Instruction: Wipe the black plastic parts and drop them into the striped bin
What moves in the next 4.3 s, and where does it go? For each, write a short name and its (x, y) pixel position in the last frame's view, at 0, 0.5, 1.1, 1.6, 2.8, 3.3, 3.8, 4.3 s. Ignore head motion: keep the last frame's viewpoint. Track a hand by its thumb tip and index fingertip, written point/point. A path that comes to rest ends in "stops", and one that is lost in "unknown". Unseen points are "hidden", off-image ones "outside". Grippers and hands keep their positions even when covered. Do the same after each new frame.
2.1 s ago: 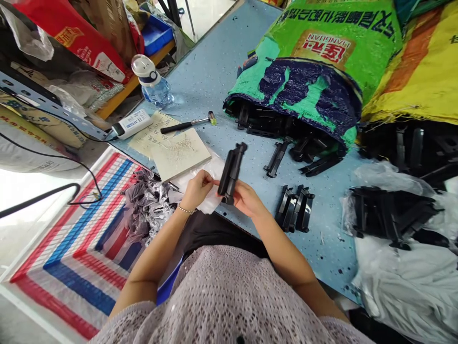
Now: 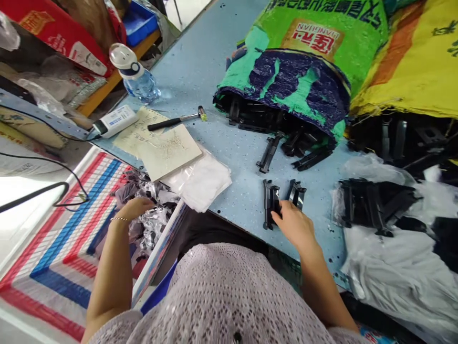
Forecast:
black plastic part: (271, 204) (255, 196) (231, 180) (217, 183) hidden hidden hidden hidden
black plastic part: (296, 195) (296, 195) (296, 195) (296, 195) (296, 202) (281, 196) (215, 169) (214, 190)
left hand: (161, 203)/(157, 208) (211, 181)/(209, 184) (191, 176)/(199, 174) (204, 207)/(223, 197) (178, 205)/(174, 209) (208, 182)/(204, 183) (191, 181)/(198, 181) (195, 193)/(209, 175)
right hand: (275, 212)/(279, 208) (257, 200)/(252, 196) (231, 187)/(223, 189) (221, 190)/(219, 193) (285, 207)/(290, 204) (282, 205)/(279, 201) (220, 179)/(218, 178) (218, 193)/(214, 205)

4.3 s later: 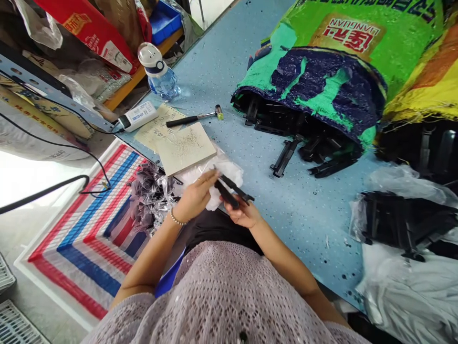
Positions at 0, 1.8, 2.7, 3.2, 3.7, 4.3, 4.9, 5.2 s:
black plastic part: (286, 157) (266, 176) (249, 179) (273, 202) (317, 189) stops
black plastic part: (333, 165) (333, 165) (333, 165) (342, 164) (270, 185) (258, 169) (288, 202) (288, 202)
black plastic part: hidden hidden hidden hidden hidden hidden (352, 169) (366, 172)
left hand: (207, 191)/(223, 175) (268, 177)/(267, 172) (251, 164)/(250, 171) (273, 195)/(266, 179) (271, 179)/(268, 165) (256, 165)/(248, 155) (264, 182)/(259, 169) (282, 185)/(280, 173)
right hand: (230, 194)/(225, 205) (267, 195)/(271, 175) (248, 200)/(248, 198) (333, 171)/(348, 169) (283, 187)/(276, 186) (283, 173)/(281, 183) (349, 176)/(347, 175) (356, 189)/(349, 181)

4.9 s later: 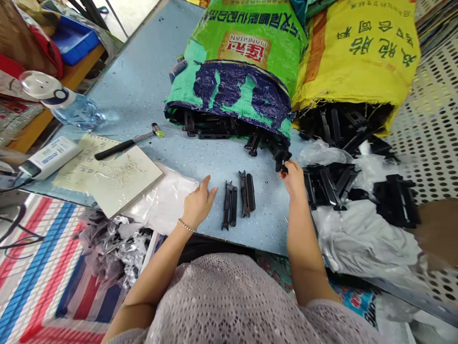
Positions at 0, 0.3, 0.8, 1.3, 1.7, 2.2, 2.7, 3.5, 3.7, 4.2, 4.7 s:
black plastic part: (281, 156) (286, 157) (208, 198) (205, 190) (236, 206) stops
black plastic part: hidden hidden hidden hidden (263, 156) (203, 200) (198, 198) hidden hidden hidden (216, 198)
black plastic part: hidden hidden hidden hidden hidden (248, 142) (248, 142) (208, 187) (199, 198) (191, 197) (207, 207)
left hand: (216, 188)/(210, 177) (228, 189)/(226, 176) (213, 185)/(212, 186) (205, 182)/(206, 186) (220, 194)/(214, 182) (208, 190)/(206, 182) (202, 190)/(199, 190) unknown
right hand: (283, 160)/(283, 159) (287, 172)/(282, 165) (214, 177)/(218, 179) (225, 187)/(228, 193) (263, 169)/(264, 156) (211, 180)/(215, 184) (227, 176)/(231, 185) (212, 214)/(219, 202) (211, 200)/(213, 194) (203, 215)/(213, 216) (255, 203)/(256, 188)

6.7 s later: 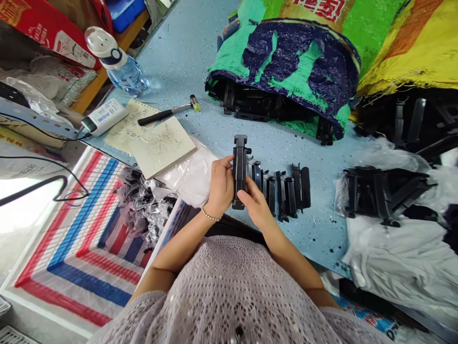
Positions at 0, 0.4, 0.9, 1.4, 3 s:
black plastic part: (255, 178) (255, 178) (255, 178) (255, 178) (238, 178)
black plastic part: (240, 172) (255, 168) (215, 162) (219, 165) hidden
clear plastic bag: (194, 178) (208, 175) (197, 192) (195, 183) hidden
left hand: (230, 169)/(233, 157) (207, 176)/(206, 180) (201, 175)/(194, 172) (181, 175)/(193, 167) unknown
right hand: (239, 191)/(236, 174) (256, 182)/(249, 177) (218, 172)/(211, 169) (224, 179)/(216, 177) (249, 189)/(251, 177)

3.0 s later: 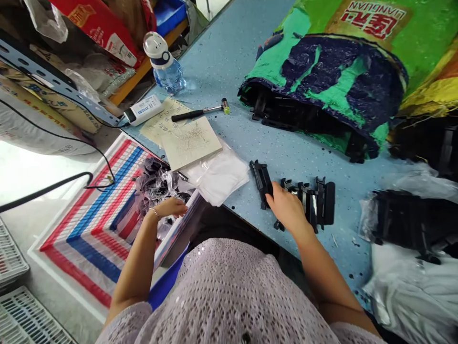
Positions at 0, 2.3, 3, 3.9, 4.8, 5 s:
black plastic part: (309, 205) (309, 205) (309, 205) (309, 205) (308, 210) (292, 204)
black plastic part: (292, 193) (285, 202) (243, 166) (250, 187) hidden hidden
clear plastic bag: hidden (223, 177) (219, 188) (239, 181) hidden hidden
right hand: (270, 196)/(273, 184) (286, 211)/(285, 207) (241, 175)/(237, 174) (251, 198)/(248, 198) (311, 219)/(316, 216) (297, 215)/(300, 205)

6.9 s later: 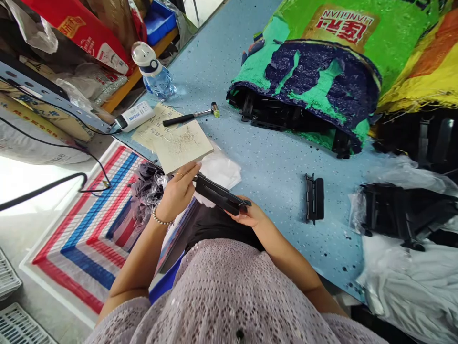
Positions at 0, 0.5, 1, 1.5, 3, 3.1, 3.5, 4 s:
black plastic part: (314, 199) (314, 199) (314, 199) (301, 203) (227, 177) (203, 180) hidden hidden
black plastic part: (220, 195) (241, 183) (170, 223) hidden hidden hidden hidden hidden
clear plastic bag: (205, 189) (235, 176) hidden hidden hidden hidden hidden hidden
clear plastic bag: hidden hidden (215, 179) (215, 179) (226, 174) (211, 174) hidden hidden
left hand: (189, 181)/(202, 164) (225, 209)/(246, 200) (175, 226)/(178, 224) unknown
right hand: (230, 199)/(229, 203) (242, 189)/(242, 180) (235, 221)/(228, 216) (320, 200)/(311, 192) (238, 190)/(240, 188) (235, 201)/(232, 195) (227, 196)/(226, 194) (244, 195)/(242, 193)

